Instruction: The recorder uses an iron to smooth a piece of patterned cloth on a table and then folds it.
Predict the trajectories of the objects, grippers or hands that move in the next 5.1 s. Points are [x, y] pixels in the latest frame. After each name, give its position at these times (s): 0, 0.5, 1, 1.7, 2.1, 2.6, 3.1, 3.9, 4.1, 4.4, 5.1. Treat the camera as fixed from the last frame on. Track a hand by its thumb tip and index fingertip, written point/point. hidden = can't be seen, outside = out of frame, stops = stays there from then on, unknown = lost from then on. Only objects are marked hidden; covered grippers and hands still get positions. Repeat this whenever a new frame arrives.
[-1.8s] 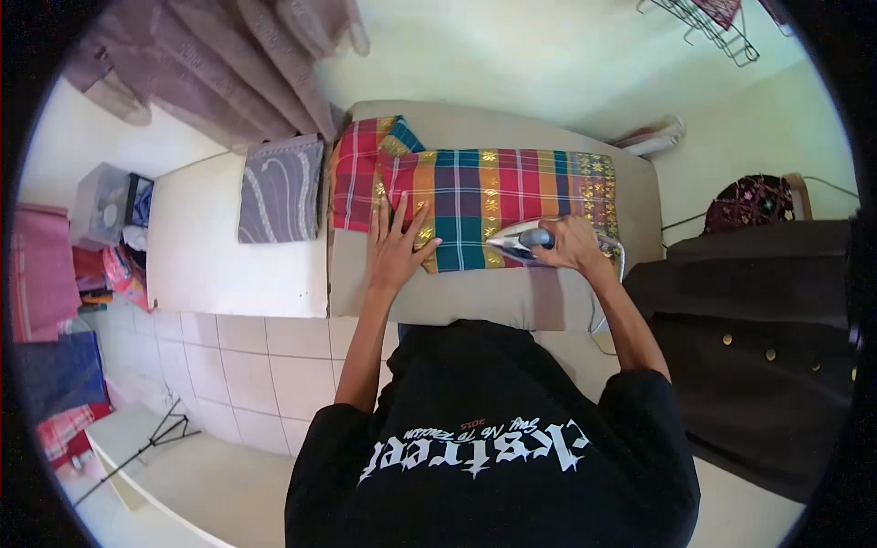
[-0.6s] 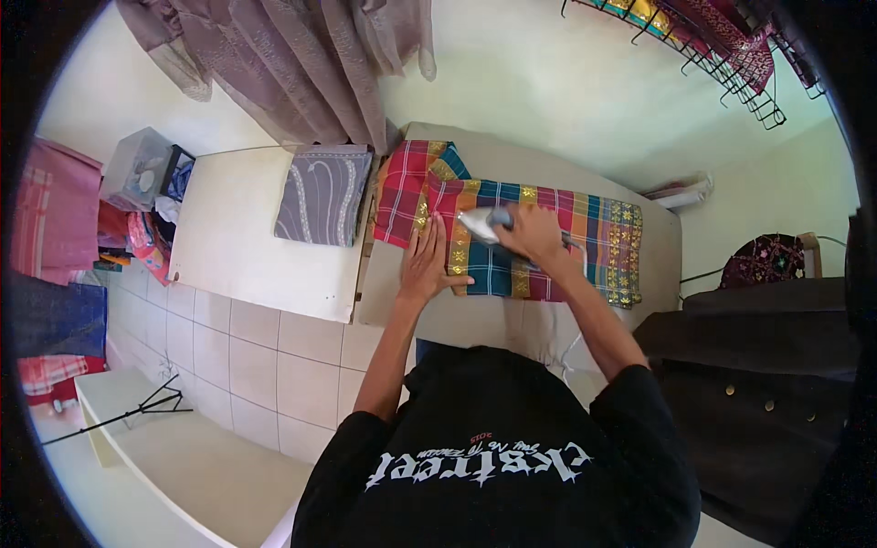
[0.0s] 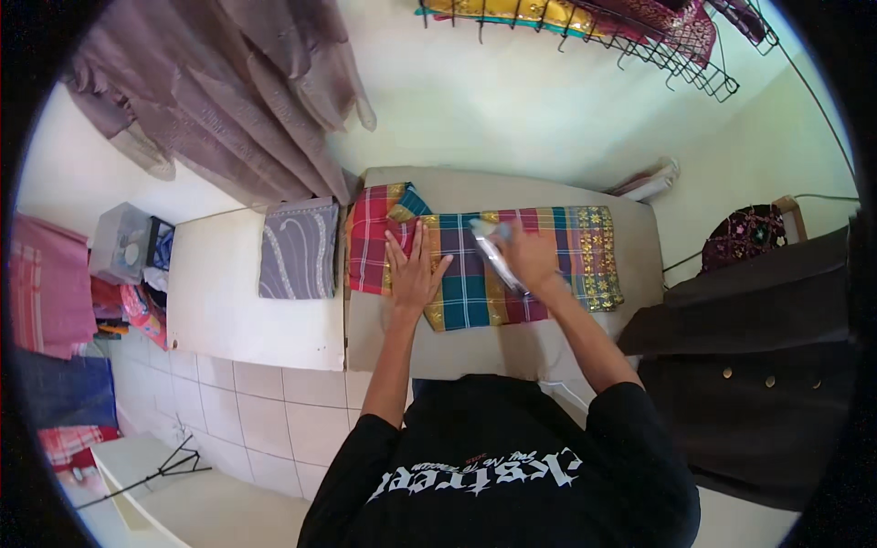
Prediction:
blue and white clothes iron: [497, 255] [532, 244] [549, 238] [567, 259] [537, 269] [490, 269] [489, 268] [520, 301] [589, 285] [590, 296] [511, 298]
left hand: [452, 259]/[422, 225] [446, 256]/[421, 224] [440, 257]/[418, 225] [444, 258]/[422, 227] [472, 269]/[471, 241] [461, 276]/[450, 247] [449, 277]/[445, 246] [455, 278]/[451, 251] [454, 274]/[451, 248] [448, 277]/[445, 252] [420, 284]/[417, 258]
right hand: [493, 239]/[516, 225] [528, 224]/[549, 222] [548, 218]/[568, 218] [568, 238]/[587, 240] [533, 249]/[550, 260] [488, 249]/[508, 253] [482, 246]/[505, 254] [524, 287]/[548, 287] [584, 271]/[602, 282] [587, 288]/[602, 296] [511, 311]/[522, 297]

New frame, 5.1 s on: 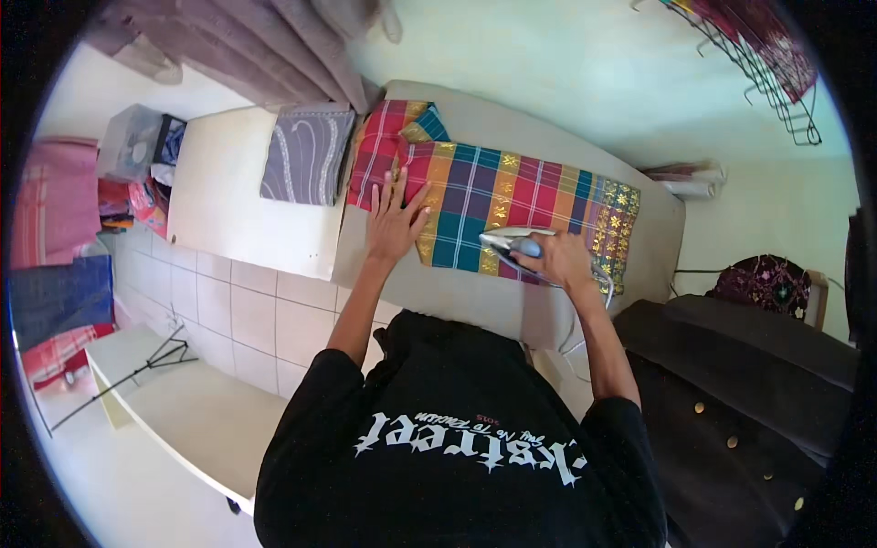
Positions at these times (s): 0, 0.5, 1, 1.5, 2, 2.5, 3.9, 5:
blue and white clothes iron: [518, 248] [455, 237] [472, 185] [458, 190] [451, 181] [538, 192] [607, 274] [660, 282]
left hand: [429, 209]/[432, 182] [431, 206]/[431, 178] [450, 196]/[434, 152] [424, 181]/[426, 155] [417, 179]/[423, 155] [415, 179]/[421, 154] [415, 177]/[424, 154] [408, 185]/[403, 164]
right hand: [514, 262]/[530, 250] [461, 246]/[484, 232] [477, 176]/[502, 180] [478, 164]/[480, 185] [460, 156]/[475, 165] [553, 165]/[565, 179] [633, 259]/[624, 277] [479, 148]/[483, 142]

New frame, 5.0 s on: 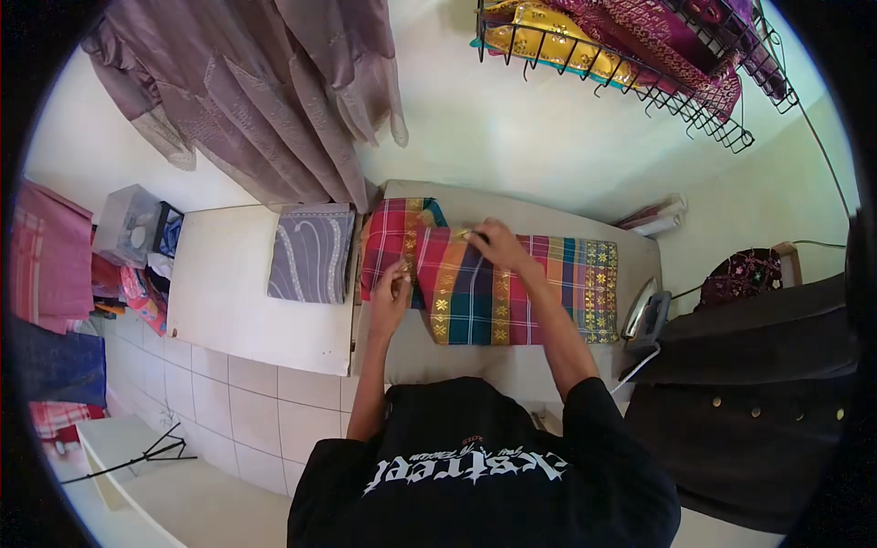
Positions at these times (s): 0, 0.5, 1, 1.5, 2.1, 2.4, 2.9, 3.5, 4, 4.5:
blue and white clothes iron: [647, 314] [647, 314] [647, 314] [647, 314] [647, 314] [647, 301] [643, 295] [533, 289] [581, 276] [599, 278]
colorful plaid cloth with gold trim: [486, 285] [480, 267] [501, 270] [499, 273] [524, 276] [519, 275] stops
left hand: [409, 278]/[401, 259] [437, 287]/[435, 276] [488, 237]/[485, 220] [547, 237]/[534, 228] [598, 237]/[598, 214] [487, 263]/[486, 234] [506, 283]/[508, 257] stops
right hand: [466, 236]/[469, 229] [546, 226]/[553, 215] [530, 338]/[531, 333] [540, 319]/[529, 320] [612, 332]/[601, 331] [643, 301]/[655, 298] [647, 289]/[658, 290] [537, 275]/[556, 265] [584, 260]/[602, 255] [602, 256]/[621, 251]

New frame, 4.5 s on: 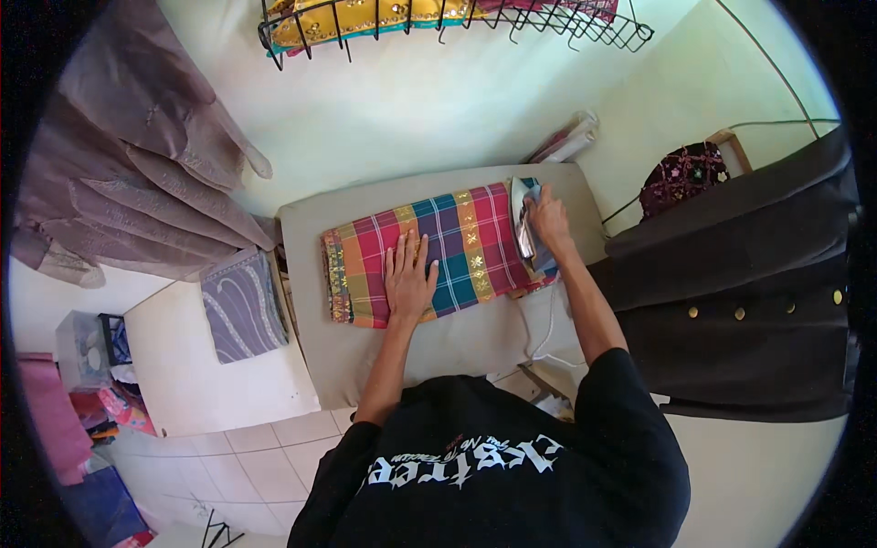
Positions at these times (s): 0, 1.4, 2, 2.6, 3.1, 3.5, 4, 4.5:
blue and white clothes iron: [529, 223] [502, 281] [410, 302] [391, 302] [367, 280] [365, 283] [374, 260] [414, 231]
left hand: [434, 263]/[424, 236] [376, 290]/[362, 265] [349, 304]/[324, 292] [341, 296]/[328, 294] [334, 266]/[324, 270] [335, 270]/[326, 264] stops
right hand: [525, 200]/[543, 189] [504, 291]/[512, 272] [406, 304]/[417, 281] [375, 289]/[389, 296] [355, 264]/[370, 262] [350, 258]/[367, 260] [361, 241]/[382, 239] [406, 205]/[425, 209]

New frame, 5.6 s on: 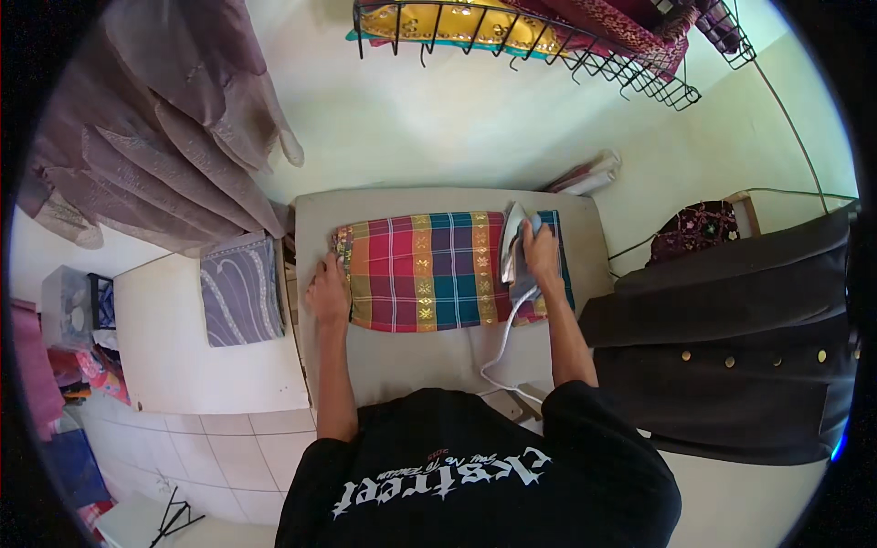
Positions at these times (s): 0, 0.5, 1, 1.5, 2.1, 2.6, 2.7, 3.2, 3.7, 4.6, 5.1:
blue and white clothes iron: [521, 247] [537, 261] [565, 251] [524, 300] [376, 295] [353, 282] [354, 273] [333, 278] [372, 271] [525, 277] [588, 281]
left hand: [340, 262]/[332, 261] [340, 259]/[333, 259] [342, 257]/[334, 256] [339, 264]/[328, 264] [336, 293]/[329, 295] [333, 294]/[331, 295] [314, 292]/[317, 290] [305, 289]/[310, 284] [341, 286]/[336, 270] [340, 283]/[328, 271] [354, 273]/[326, 262]
right hand: [519, 227]/[530, 233] [547, 225]/[554, 240] [571, 218]/[571, 239] [521, 301]/[540, 294] [365, 278]/[378, 290] [357, 246]/[362, 267] [357, 237]/[362, 259] [327, 256]/[340, 274] [372, 239]/[381, 254] [543, 251]/[542, 268] [588, 269]/[595, 261]

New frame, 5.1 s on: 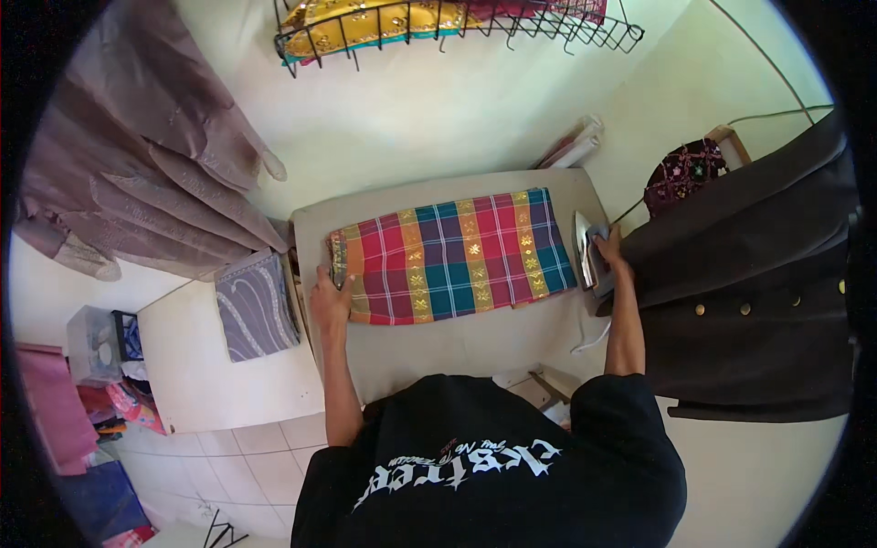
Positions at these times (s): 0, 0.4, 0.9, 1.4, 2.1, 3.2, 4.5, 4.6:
colorful plaid cloth with gold trim: [449, 258] [434, 263] [441, 265] [426, 265] [463, 263] [442, 270] [432, 263] [427, 266]
left hand: [353, 277]/[326, 271] [292, 300]/[266, 299] [453, 285]/[446, 257] [445, 299]/[422, 261] [501, 279]/[492, 254] [495, 178]/[503, 192] [514, 250]/[512, 224] [511, 240]/[508, 221]
right hand: [590, 239]/[596, 231] [511, 270]/[522, 257] [476, 294]/[479, 277] [532, 240]/[551, 231] [613, 211]/[617, 187] [550, 291]/[555, 298] [549, 242]/[559, 240] [534, 230]/[544, 229]

